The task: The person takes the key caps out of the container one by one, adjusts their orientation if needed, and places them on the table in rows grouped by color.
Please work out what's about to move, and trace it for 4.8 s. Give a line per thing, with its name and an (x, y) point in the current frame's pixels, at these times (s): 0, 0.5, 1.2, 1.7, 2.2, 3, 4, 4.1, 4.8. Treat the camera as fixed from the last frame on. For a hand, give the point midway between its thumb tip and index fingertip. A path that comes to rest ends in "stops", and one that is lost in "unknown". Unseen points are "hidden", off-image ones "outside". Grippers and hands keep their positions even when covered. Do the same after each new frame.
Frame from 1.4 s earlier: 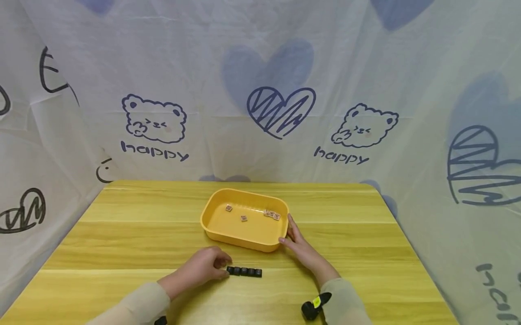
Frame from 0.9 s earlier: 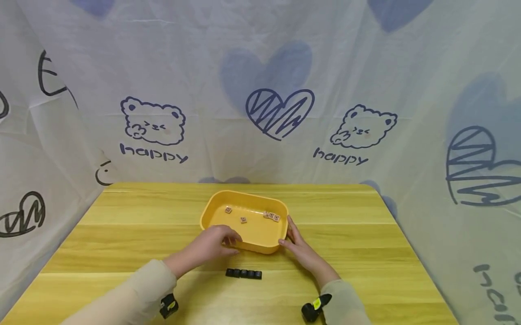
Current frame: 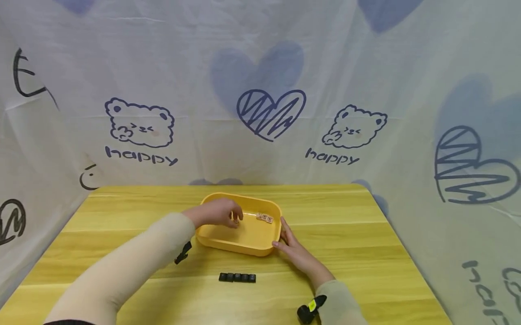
pink keycap: (237, 221) (237, 220) (238, 227) (242, 225) (245, 235) (251, 253) (251, 283) stops
left hand: (239, 220) (241, 221) (239, 226) (244, 225) (247, 233) (252, 249) (251, 277) stops

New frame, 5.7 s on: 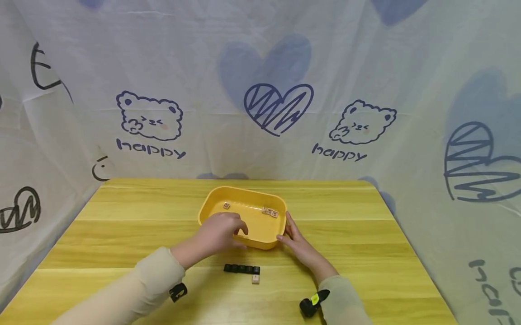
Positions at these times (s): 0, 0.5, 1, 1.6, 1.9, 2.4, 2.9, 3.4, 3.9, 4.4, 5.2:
pink keycap: (226, 206) hidden hidden (228, 206) (229, 204) (230, 210) (231, 216) (245, 222) (246, 240) (245, 269) (249, 278)
left hand: (245, 237) (235, 215) (229, 211) (230, 209) (233, 205) (228, 212) (236, 217) (245, 221) (246, 237) (245, 265) (248, 274)

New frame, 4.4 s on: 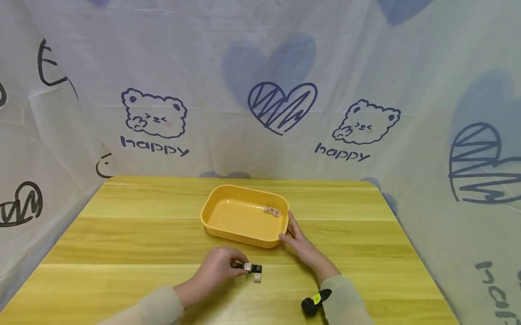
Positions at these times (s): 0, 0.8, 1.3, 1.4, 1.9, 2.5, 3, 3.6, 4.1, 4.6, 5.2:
pink keycap: (247, 267) (251, 276) stops
pink keycap: (268, 209) (268, 209) (268, 209) (268, 209) (268, 209) (268, 209) (268, 209) (268, 209) (266, 210) (261, 216) (258, 221)
left hand: (247, 263) (250, 272) (251, 271) (251, 268) (252, 269) (255, 232) (262, 214) (265, 207) (267, 211) (258, 218) (259, 221)

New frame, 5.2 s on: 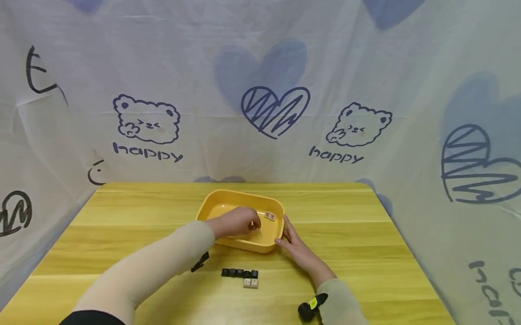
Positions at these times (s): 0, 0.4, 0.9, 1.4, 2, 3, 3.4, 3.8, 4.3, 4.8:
pink keycap: (253, 225) (244, 225) (247, 236) (241, 262) (238, 278) (239, 281) stops
left hand: (254, 226) (248, 224) (249, 233) (243, 259) (239, 274) (237, 276) (236, 278) (244, 262) (252, 234) (257, 221)

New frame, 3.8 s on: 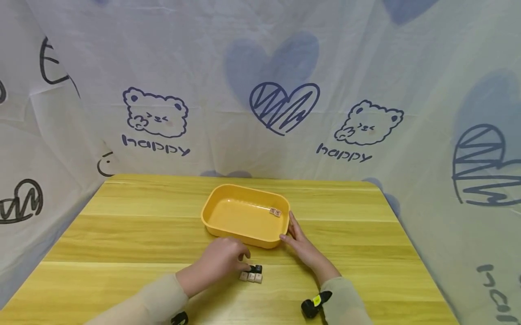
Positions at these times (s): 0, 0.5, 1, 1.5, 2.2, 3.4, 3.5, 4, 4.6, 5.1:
pink keycap: (273, 211) (273, 211) (273, 211) (273, 211) (274, 213) (271, 220) (270, 220) (273, 229) (259, 240) (241, 251)
left hand: (248, 258) (257, 231) (262, 218) (269, 214) (269, 216) (270, 223) (270, 223) (273, 227) (260, 237) (241, 247)

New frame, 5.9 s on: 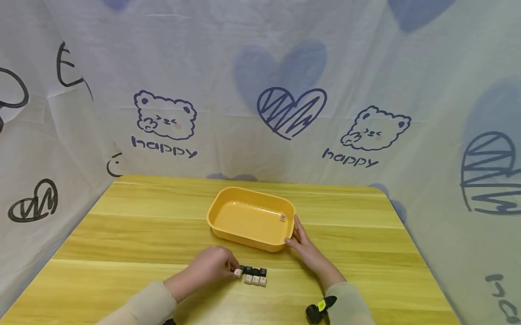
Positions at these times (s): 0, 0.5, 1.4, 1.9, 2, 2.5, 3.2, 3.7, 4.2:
left hand: (238, 268) (238, 271) (242, 269) (252, 238) (254, 234) (265, 225) (278, 219) (285, 218) (281, 221)

